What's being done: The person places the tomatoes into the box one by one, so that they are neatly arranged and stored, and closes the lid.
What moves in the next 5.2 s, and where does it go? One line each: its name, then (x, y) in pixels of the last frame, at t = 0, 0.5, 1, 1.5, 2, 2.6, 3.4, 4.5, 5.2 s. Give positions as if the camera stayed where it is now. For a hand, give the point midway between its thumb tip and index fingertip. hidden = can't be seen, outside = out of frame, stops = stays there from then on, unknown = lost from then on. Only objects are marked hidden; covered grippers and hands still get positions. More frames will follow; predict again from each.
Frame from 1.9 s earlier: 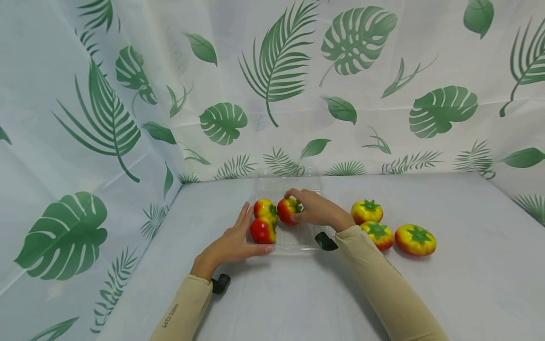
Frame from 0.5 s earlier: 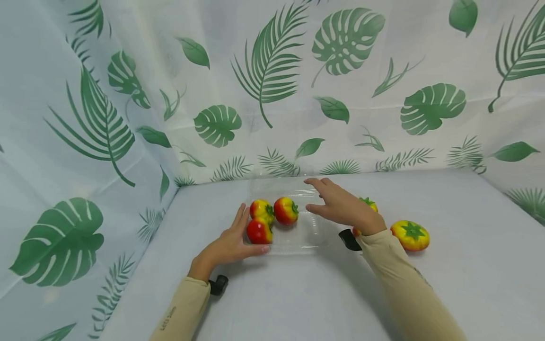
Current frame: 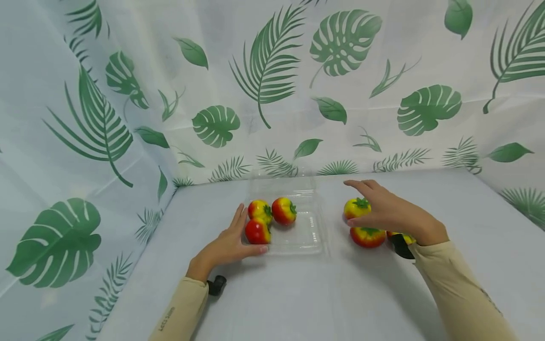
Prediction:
red and yellow tomato: (402, 236) (402, 236) (403, 228) (398, 206) (392, 194) (341, 190) (293, 211) (282, 229) (282, 229)
right hand: (352, 204) (391, 222) (405, 230) (402, 205) (397, 194) (344, 189) (297, 211) (285, 227) (286, 231)

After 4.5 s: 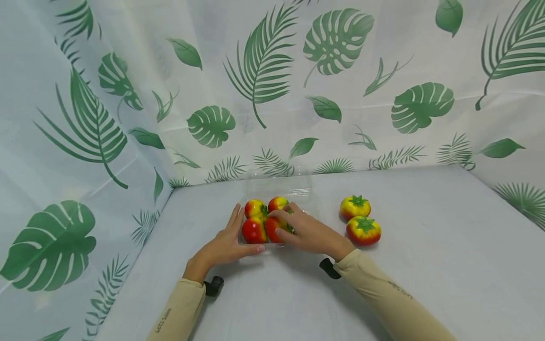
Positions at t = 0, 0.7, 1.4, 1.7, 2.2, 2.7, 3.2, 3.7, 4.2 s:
right hand: (281, 226) (282, 229) (284, 226) (285, 225) (289, 223) (288, 224) (296, 213) stops

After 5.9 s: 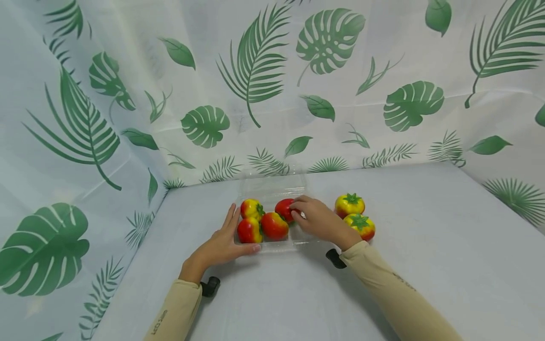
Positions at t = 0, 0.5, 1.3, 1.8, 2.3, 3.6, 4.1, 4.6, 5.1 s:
right hand: (298, 212) (284, 219) (281, 230) (278, 227) (277, 230) (278, 225) (301, 210) (301, 215) (301, 207)

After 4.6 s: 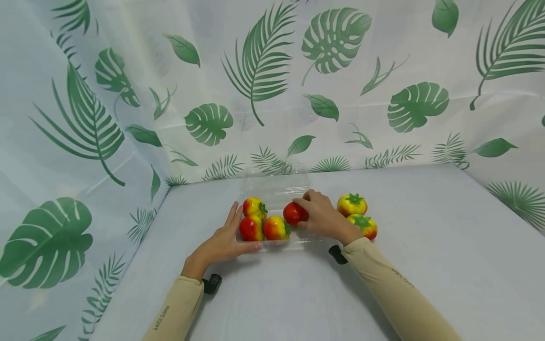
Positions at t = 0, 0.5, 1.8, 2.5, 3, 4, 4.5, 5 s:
red and yellow tomato: (295, 213) (296, 206) (295, 187) (290, 198) (283, 206) (278, 206) stops
right hand: (303, 215) (304, 206) (299, 186) (291, 198) (290, 202) (289, 201) (292, 197) (310, 185)

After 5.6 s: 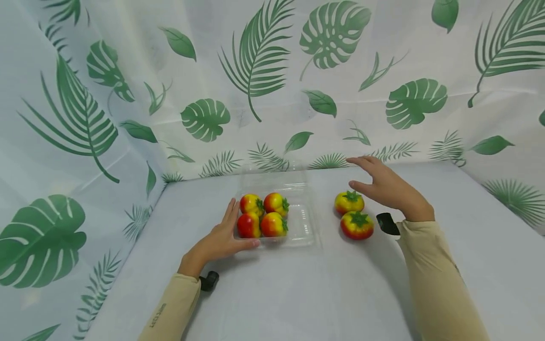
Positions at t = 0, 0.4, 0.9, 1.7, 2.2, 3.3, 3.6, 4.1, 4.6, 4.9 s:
red and yellow tomato: (349, 203) (349, 203) (349, 203) (352, 201) (370, 185) (333, 177) (317, 184) (302, 193) (299, 203) (299, 203)
right hand: (357, 174) (376, 182) (366, 196) (366, 201) (377, 180) (343, 171) (328, 179) (309, 190) (305, 203) (306, 202)

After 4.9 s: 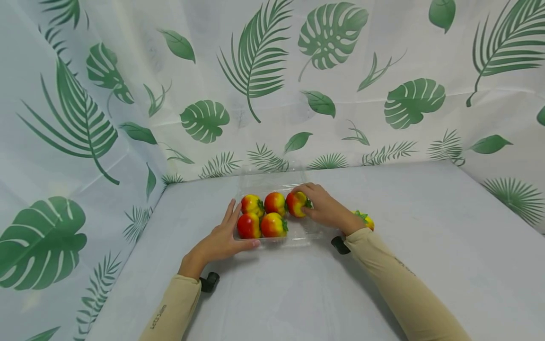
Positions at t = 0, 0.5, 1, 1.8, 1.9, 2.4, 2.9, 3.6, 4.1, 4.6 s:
red and yellow tomato: (363, 222) (363, 222) (363, 222) (363, 222) (363, 222) (363, 222) (363, 222) (352, 222) (341, 208) (335, 198)
right hand: (305, 202) (306, 200) (306, 200) (308, 194) (310, 192) (320, 194) (335, 207) (349, 225) (343, 207) (335, 194)

